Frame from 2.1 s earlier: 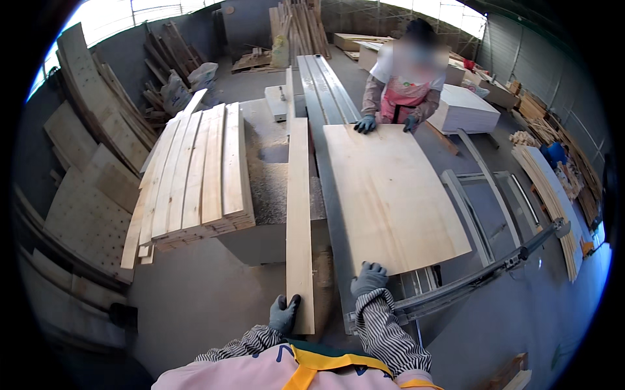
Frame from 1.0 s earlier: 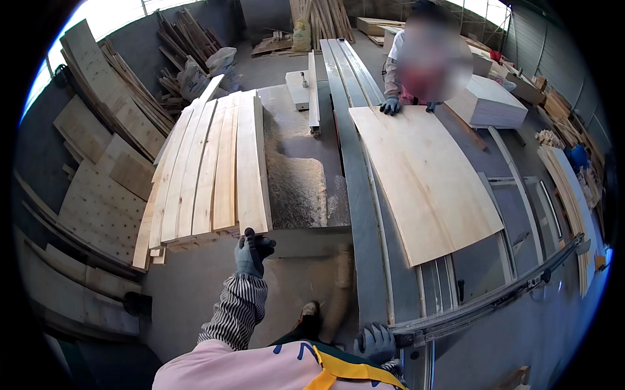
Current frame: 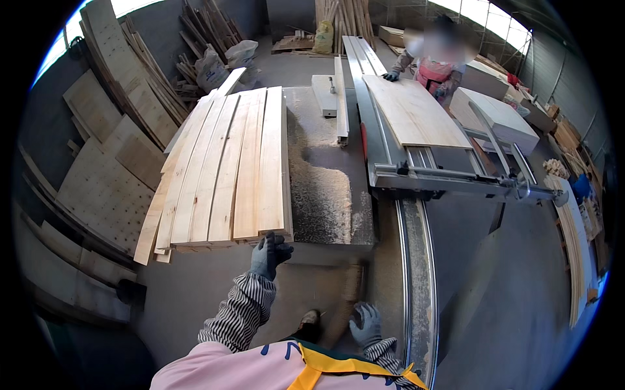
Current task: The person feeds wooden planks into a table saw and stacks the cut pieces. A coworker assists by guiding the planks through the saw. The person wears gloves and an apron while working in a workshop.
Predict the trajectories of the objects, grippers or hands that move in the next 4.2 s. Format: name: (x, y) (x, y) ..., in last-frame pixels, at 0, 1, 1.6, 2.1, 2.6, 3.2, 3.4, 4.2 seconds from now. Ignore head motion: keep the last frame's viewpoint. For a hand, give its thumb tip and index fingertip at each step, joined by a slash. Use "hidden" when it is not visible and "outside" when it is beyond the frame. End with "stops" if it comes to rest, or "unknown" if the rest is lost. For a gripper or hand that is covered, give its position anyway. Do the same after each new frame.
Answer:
wide plywood panel: (412, 109) (412, 109) (412, 109) (412, 109) (412, 109) (412, 109) (412, 109) (394, 129)
left hand: (270, 233)/(279, 242) (317, 326)/(319, 330) (317, 327)/(319, 333) (312, 326)/(314, 330) (307, 327)/(311, 332) (303, 327)/(307, 333) (297, 325)/(299, 329) (285, 306)/(289, 315)
right hand: (350, 322)/(358, 307) (380, 354)/(388, 345) (379, 352)/(387, 344) (375, 351)/(383, 342) (371, 351)/(378, 343) (365, 352)/(373, 342) (368, 337)/(375, 327) (375, 197)/(384, 184)

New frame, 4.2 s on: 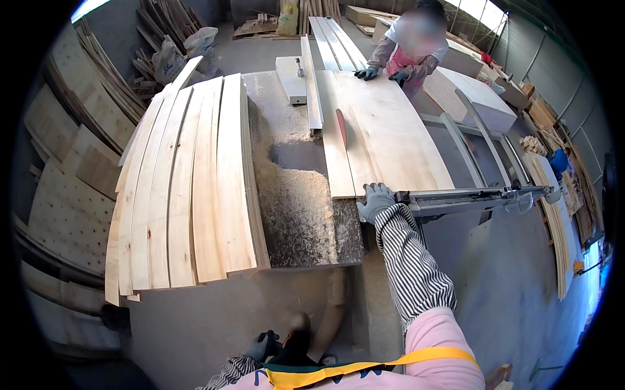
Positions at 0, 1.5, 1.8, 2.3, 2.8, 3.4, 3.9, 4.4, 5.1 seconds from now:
wide plywood panel: (389, 129) (470, 308) (498, 165) stops
saw sliding table with fence: (449, 198) (449, 198) outside outside (481, 365) (487, 250) (534, 274) stops
narrow plywood strip: (334, 136) (352, 278) (338, 293) (201, 202) (162, 208) stops
left hand: (272, 330)/(277, 337) (353, 344)/(348, 342) (331, 369)/(325, 365) (195, 313)/(195, 311) (173, 278)/(177, 286) (178, 306)/(195, 317) (261, 354)/(269, 362) (295, 370)/(299, 370) (307, 372)/(309, 371)
right hand: (360, 202)/(369, 185) (394, 335)/(408, 324) outside outside (379, 360)/(384, 348) (366, 240)/(376, 224) (357, 349)/(367, 337) (383, 358)/(394, 349) (384, 362)/(392, 351)

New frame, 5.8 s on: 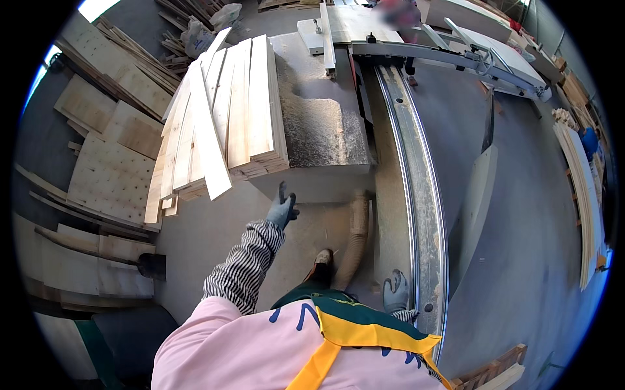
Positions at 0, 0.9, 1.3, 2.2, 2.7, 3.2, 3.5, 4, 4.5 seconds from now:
wide plywood panel: (359, 24) (359, 24) (359, 24) (391, 82) (407, 122) (425, 149) (433, 134) stops
saw sliding table with fence: (408, 52) (408, 52) (408, 52) (408, 52) (408, 52) (408, 52) (462, 256) (475, 197) (419, 80)
narrow plywood strip: hidden hidden hidden (350, 94) (355, 128) (356, 156) (353, 165) (222, 102) (193, 121)
left hand: (294, 194)/(283, 186) (292, 177)/(280, 169) (293, 203)/(283, 192) (326, 196)/(329, 200) (358, 185)/(355, 196) (357, 218)/(355, 227) (346, 241)/(346, 246) (223, 176)/(226, 176) (197, 165)/(201, 169)
right hand: (387, 282)/(396, 271) (380, 284)/(391, 274) (385, 234)/(397, 221) (372, 161)/(382, 147) (377, 222)/(386, 203) (386, 230)/(399, 223) (376, 253)/(384, 239) (376, 202)/(385, 189) (380, 216)/(389, 198)

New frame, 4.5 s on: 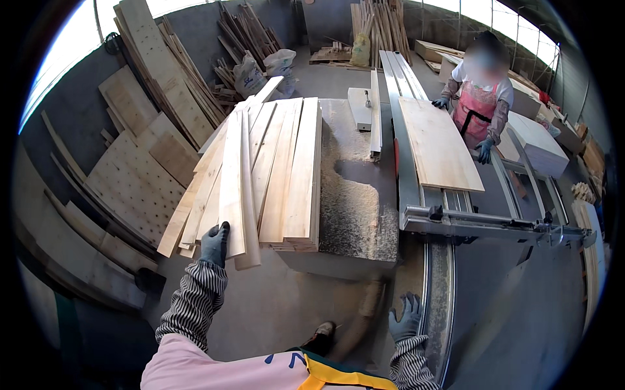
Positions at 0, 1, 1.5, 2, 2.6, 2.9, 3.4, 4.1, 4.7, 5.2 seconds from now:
wide plywood panel: (437, 142) (437, 142) (437, 142) (437, 142) (437, 142) (437, 142) (437, 142) (437, 142) (426, 190) (434, 231)
narrow plywood strip: (231, 180) (250, 170) (252, 164) stops
narrow plywood strip: hidden hidden hidden hidden hidden hidden hidden (399, 186) (399, 186) (389, 232)
left hand: (226, 225)/(229, 229) (274, 247)/(267, 214) (282, 239)/(286, 211) (282, 240)/(287, 212) (283, 239)/(286, 212) (282, 239)/(287, 212) (283, 239)/(286, 212) (295, 246)/(292, 213) (352, 279)/(354, 284) (382, 278)/(378, 283)
right hand: (393, 311)/(405, 296) (343, 332)/(353, 319) (310, 270)/(317, 252) (305, 265)/(314, 245) (307, 249)/(311, 244) (307, 250)/(312, 238) (306, 245)/(312, 234) (340, 280)/(354, 260) (393, 261)/(407, 244) (387, 313)/(402, 294)

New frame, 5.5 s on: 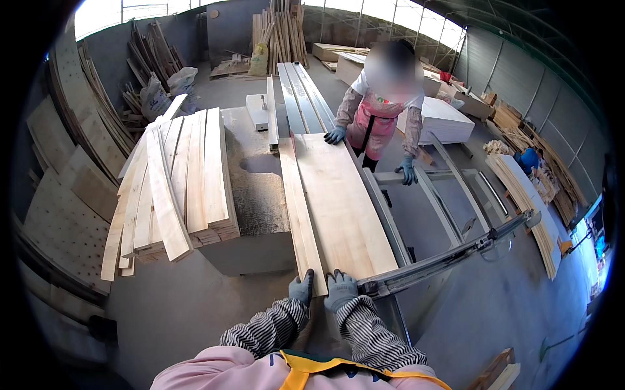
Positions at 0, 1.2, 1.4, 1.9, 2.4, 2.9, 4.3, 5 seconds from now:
wide plywood panel: (340, 202) (321, 104) stops
saw sliding table with fence: (410, 273) (393, 224) (376, 195) (360, 138) stops
narrow plywood strip: (298, 213) (161, 175) (155, 183) (160, 190) stops
left hand: (309, 270)/(307, 275) (163, 227)/(169, 237) (157, 224)/(163, 238) (165, 235)/(163, 259) (227, 311)/(226, 317) (258, 341)/(251, 347) (239, 358)/(235, 363) (235, 355)/(233, 361)
right hand: (327, 295)/(332, 273) (321, 257)/(325, 244) (321, 227)/(325, 209) (311, 299)/(316, 282) (335, 319)/(343, 306) (348, 330)/(357, 319) (337, 334)/(345, 322) (334, 308)/(341, 297)

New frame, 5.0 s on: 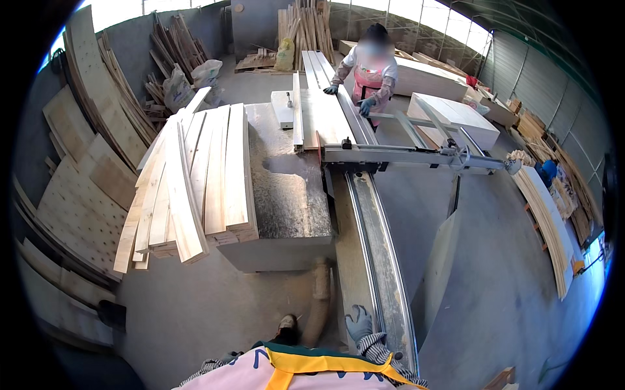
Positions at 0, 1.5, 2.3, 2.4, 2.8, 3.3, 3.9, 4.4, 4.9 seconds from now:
wide plywood panel: (328, 117) (340, 139) (383, 213) (383, 226) (396, 237) (335, 111) stops
saw sliding table with fence: (386, 155) (386, 155) (386, 155) (386, 155) (386, 155) (431, 306) (392, 205) (381, 156) (381, 156)
narrow plywood strip: hidden (318, 167) (320, 215) (318, 223) (326, 224) (269, 210) (167, 186) (178, 189) (179, 191)
left hand: (243, 351)/(239, 357) (302, 262)/(305, 268) (327, 272)/(322, 277) (323, 280)/(320, 285) (331, 273)/(330, 281) (265, 283)/(266, 284) (167, 227)/(170, 240) (178, 231)/(176, 245) (173, 236)/(159, 229)
right hand: (347, 316)/(356, 305) (338, 224)/(343, 215) (347, 298)/(352, 284) (346, 304)/(354, 290) (361, 290)/(370, 279) (344, 309)/(351, 298) (333, 237)/(346, 215) (323, 284)/(334, 268) (340, 322)/(352, 308)

